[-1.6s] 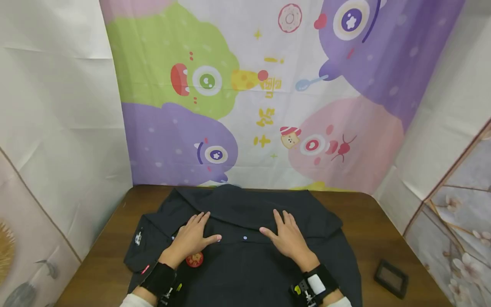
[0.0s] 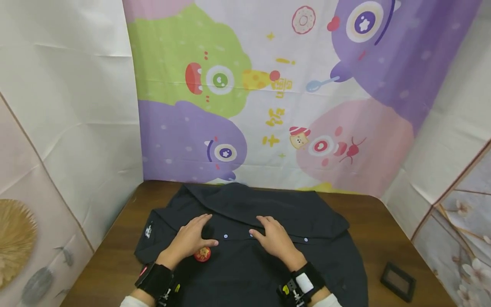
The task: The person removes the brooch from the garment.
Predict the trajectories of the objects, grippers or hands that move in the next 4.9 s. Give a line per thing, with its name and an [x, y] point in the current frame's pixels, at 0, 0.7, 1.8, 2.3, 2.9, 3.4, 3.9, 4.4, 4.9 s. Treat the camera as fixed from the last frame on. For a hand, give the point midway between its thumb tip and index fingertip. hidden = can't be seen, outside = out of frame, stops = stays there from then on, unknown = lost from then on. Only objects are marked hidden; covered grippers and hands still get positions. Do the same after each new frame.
left hand: [214, 224] [211, 231] [210, 234] [210, 235] [208, 236] [208, 238] stops
right hand: [251, 220] [243, 222] [238, 226] [235, 228] [233, 229] [230, 231] [225, 232] [221, 234] [218, 236]

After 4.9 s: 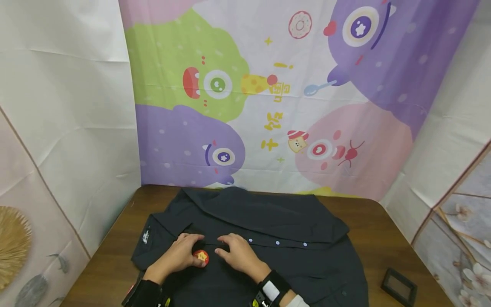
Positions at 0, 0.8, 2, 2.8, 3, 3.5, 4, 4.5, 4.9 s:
left hand: [205, 247] [204, 248] [203, 251] [202, 255] stops
right hand: [216, 240] [210, 243] [206, 246] [203, 250] [204, 251] [202, 253] stops

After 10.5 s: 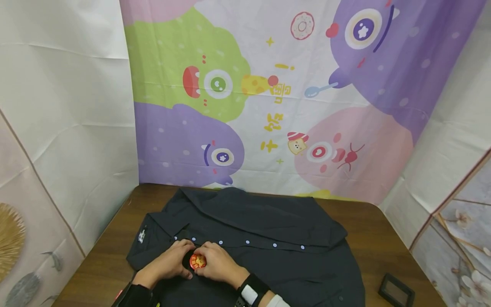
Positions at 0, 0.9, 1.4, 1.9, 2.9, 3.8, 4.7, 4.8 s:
round red and yellow brooch: [197, 262] [199, 262] [199, 262] [201, 262] [205, 259] stops

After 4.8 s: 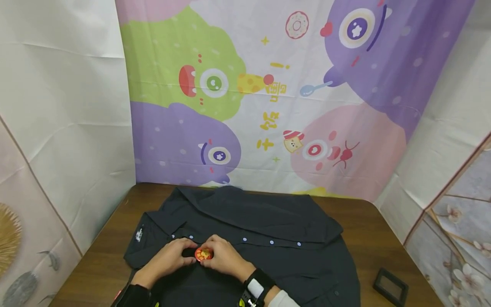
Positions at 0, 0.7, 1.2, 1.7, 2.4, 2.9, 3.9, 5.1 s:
left hand: [197, 250] [198, 247] [199, 245] [201, 244] [201, 243] [202, 244] [202, 241] [202, 238]
right hand: [200, 252] [201, 248] [202, 247] [203, 249] [203, 247] [204, 248] [203, 245] [204, 241]

